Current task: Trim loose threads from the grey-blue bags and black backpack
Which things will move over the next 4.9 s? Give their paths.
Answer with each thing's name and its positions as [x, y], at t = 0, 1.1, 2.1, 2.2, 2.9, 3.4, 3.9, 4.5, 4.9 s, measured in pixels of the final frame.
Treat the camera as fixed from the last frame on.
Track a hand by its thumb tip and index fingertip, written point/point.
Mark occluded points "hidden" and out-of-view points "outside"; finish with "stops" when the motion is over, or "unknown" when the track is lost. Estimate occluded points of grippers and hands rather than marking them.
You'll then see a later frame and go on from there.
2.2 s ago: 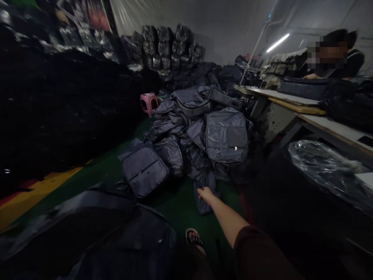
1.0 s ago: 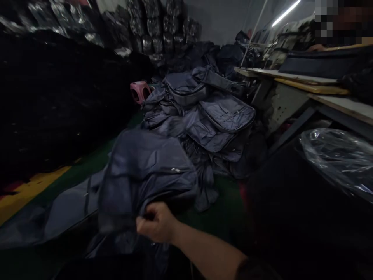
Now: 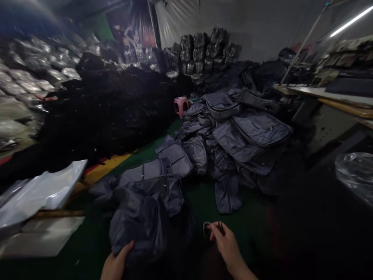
grey-blue fabric bag: [139, 224] outside hidden hidden hidden hidden outside outside outside
small thread snips: hidden outside outside outside outside outside outside [153, 256] [159, 265]
left hand: [131, 239]/[129, 244] outside unknown

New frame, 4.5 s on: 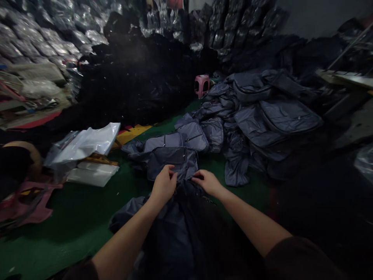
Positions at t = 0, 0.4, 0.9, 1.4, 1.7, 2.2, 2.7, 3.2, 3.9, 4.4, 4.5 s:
grey-blue fabric bag: [169, 232] [172, 229] [176, 230] [176, 231] [175, 233] [173, 232] [179, 229] [180, 235] [174, 240] [174, 242] [173, 246]
small thread snips: [198, 177] [200, 184] [194, 185] [192, 183] [191, 183] [194, 192] [198, 201] [202, 212] [220, 245] [237, 261] [238, 265]
left hand: [176, 173]/[175, 167] [185, 177]/[182, 175] [183, 187]/[183, 185] [183, 187]/[182, 183] [183, 188]/[183, 184] [184, 187]/[182, 184] [193, 205]/[190, 207] [194, 207]/[190, 211] [196, 213]/[189, 218] [185, 275]/outside outside
right hand: [192, 180]/[192, 178] [194, 185]/[194, 183] [191, 188]/[191, 182] [188, 187]/[186, 180] [187, 187]/[186, 181] [197, 175]/[195, 176] [202, 209]/[201, 207] [197, 215]/[197, 210] [211, 254]/[214, 256] [228, 272]/[232, 268] [230, 269]/[232, 270]

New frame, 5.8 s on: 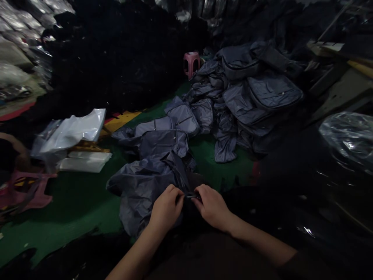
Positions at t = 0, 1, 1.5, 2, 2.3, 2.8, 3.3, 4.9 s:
grey-blue fabric bag: [153, 191] [149, 183] [191, 180] [191, 183] [180, 184] [176, 180] [177, 179] [164, 175]
small thread snips: [194, 197] [205, 192] hidden hidden hidden [154, 192] hidden hidden
left hand: [182, 196]/[184, 198] [160, 210]/[165, 210] [181, 175]/[182, 173] [151, 180]/[153, 184] [148, 202]/[152, 203] [143, 201]/[145, 200] [141, 205]/[144, 208] [153, 217]/[152, 212]

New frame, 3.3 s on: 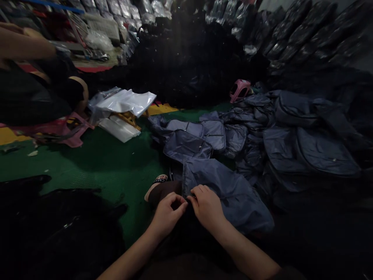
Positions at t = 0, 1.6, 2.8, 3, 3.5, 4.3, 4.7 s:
grey-blue fabric bag: [227, 196] [208, 184] [201, 197] [201, 198] [202, 205] [228, 212] [227, 205]
left hand: [185, 202]/[185, 205] [184, 218]/[182, 212] [173, 234]/[179, 224] [172, 238]/[179, 226] [171, 250]/[177, 236] [182, 230]/[183, 227] [179, 226]/[179, 226]

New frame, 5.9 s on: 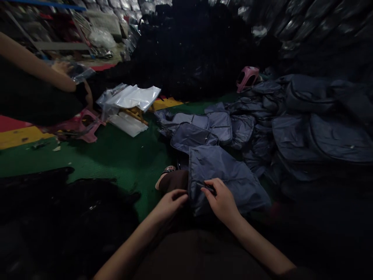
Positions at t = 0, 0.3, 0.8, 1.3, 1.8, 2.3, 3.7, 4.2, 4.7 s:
grey-blue fabric bag: [224, 179] [224, 180] [224, 181] [222, 180] [220, 181] [222, 180] [224, 180] [222, 174] [221, 164]
small thread snips: [209, 189] [203, 196] [194, 206] [207, 198] [220, 189] [206, 202] [243, 199] hidden hidden
left hand: [185, 195]/[184, 192] [190, 201]/[188, 205] [184, 206]/[186, 207] [184, 208]/[185, 208] [153, 188]/[146, 175] [190, 214]/[190, 212] [233, 209]/[228, 207] [200, 187]/[196, 194] [226, 169]/[220, 161]
right hand: [206, 189]/[205, 184] [204, 198]/[202, 193] [197, 208]/[194, 204] [194, 208]/[193, 209] [212, 186]/[213, 181] [200, 203]/[200, 200] [239, 197]/[243, 201] [261, 189]/[263, 196] [242, 201]/[239, 204]

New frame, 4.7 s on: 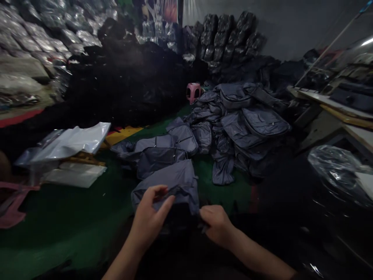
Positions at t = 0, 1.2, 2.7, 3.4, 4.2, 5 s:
grey-blue fabric bag: [168, 194] [149, 224] [145, 223] [146, 222] [142, 221] [142, 220]
left hand: [171, 200]/[166, 192] [153, 230]/[152, 235] [158, 228]/[156, 233] [156, 230]/[153, 234] [144, 228]/[147, 227] [150, 237]/[151, 230]
right hand: [200, 222]/[199, 225] [172, 217]/[169, 211] [163, 227]/[162, 225] [172, 214]/[164, 200] [151, 235]/[144, 242] [148, 227]/[153, 227]

